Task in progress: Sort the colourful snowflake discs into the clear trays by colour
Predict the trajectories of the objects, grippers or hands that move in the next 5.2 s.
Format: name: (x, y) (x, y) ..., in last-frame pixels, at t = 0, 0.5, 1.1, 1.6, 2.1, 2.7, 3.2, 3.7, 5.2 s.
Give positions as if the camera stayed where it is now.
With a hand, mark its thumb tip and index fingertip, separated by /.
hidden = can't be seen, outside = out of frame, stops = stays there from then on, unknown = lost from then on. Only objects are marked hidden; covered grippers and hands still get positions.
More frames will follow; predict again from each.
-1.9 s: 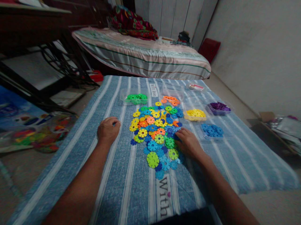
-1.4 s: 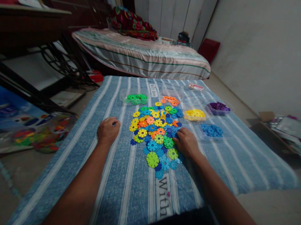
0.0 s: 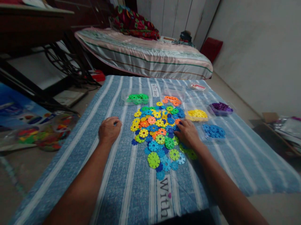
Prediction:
blue snowflake disc: hidden (171, 130) (170, 131) (170, 133) (170, 130) (189, 123) hidden hidden hidden
right hand: (175, 132)/(176, 127) (184, 128)/(182, 131) (172, 135)/(171, 129) (170, 136)/(170, 133) (168, 132)/(172, 130) (193, 125)/(192, 126) (176, 125)/(176, 125) (169, 124)/(171, 125) (151, 133)/(155, 132)

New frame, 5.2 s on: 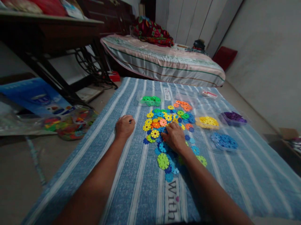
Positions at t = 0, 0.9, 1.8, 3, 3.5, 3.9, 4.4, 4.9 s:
blue snowflake disc: hidden hidden hidden (159, 130) (160, 130) (160, 133) (165, 132) hidden
right hand: (162, 134)/(165, 133) (211, 134)/(210, 133) (165, 141)/(163, 140) (160, 140)/(161, 138) (164, 134)/(162, 135) (163, 135)/(159, 133) (170, 133)/(169, 136) (227, 130)/(229, 128)

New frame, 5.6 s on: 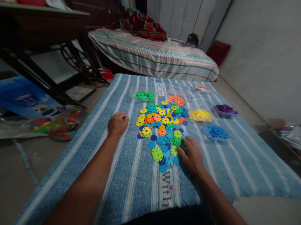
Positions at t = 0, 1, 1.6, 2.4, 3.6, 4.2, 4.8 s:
left hand: (126, 118)/(128, 119) (131, 121)/(131, 122) (130, 121)/(131, 122) (129, 122)/(129, 123) (133, 121)/(133, 121) (166, 142)/(165, 133) (166, 135)/(164, 127)
right hand: (179, 148)/(181, 140) (194, 139)/(188, 138) (191, 140)/(186, 141) (171, 136)/(167, 142) (164, 133)/(166, 137) (179, 122)/(177, 126) (178, 123)/(177, 127)

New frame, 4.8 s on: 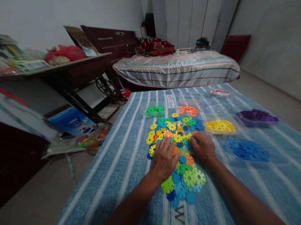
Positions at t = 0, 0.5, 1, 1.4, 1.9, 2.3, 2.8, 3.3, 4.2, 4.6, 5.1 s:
left hand: (179, 153)/(176, 144) (189, 161)/(186, 150) (186, 158)/(186, 154) (178, 148)/(173, 140) (180, 147)/(177, 143) (181, 137)/(176, 129) (188, 151)/(186, 144) (173, 133)/(173, 127) (181, 123)/(181, 130) (222, 133)/(223, 135) (169, 132)/(170, 130)

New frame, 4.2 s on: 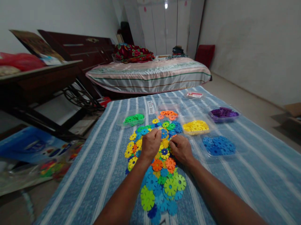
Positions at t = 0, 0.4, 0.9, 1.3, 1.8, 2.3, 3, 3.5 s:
left hand: (160, 131)/(160, 139) (197, 136)/(198, 137) (151, 142)/(152, 139) (150, 143)/(151, 141) (160, 133)/(162, 140) (178, 132)/(179, 131) (165, 149)/(166, 145) (157, 140)/(159, 133)

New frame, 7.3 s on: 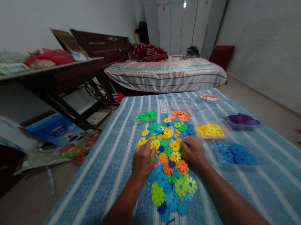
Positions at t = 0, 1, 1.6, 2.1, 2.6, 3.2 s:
left hand: (153, 147)/(153, 140) (172, 159)/(171, 154) (157, 133)/(155, 137) (160, 137)/(160, 137) (167, 146)/(165, 145) (151, 123)/(151, 127)

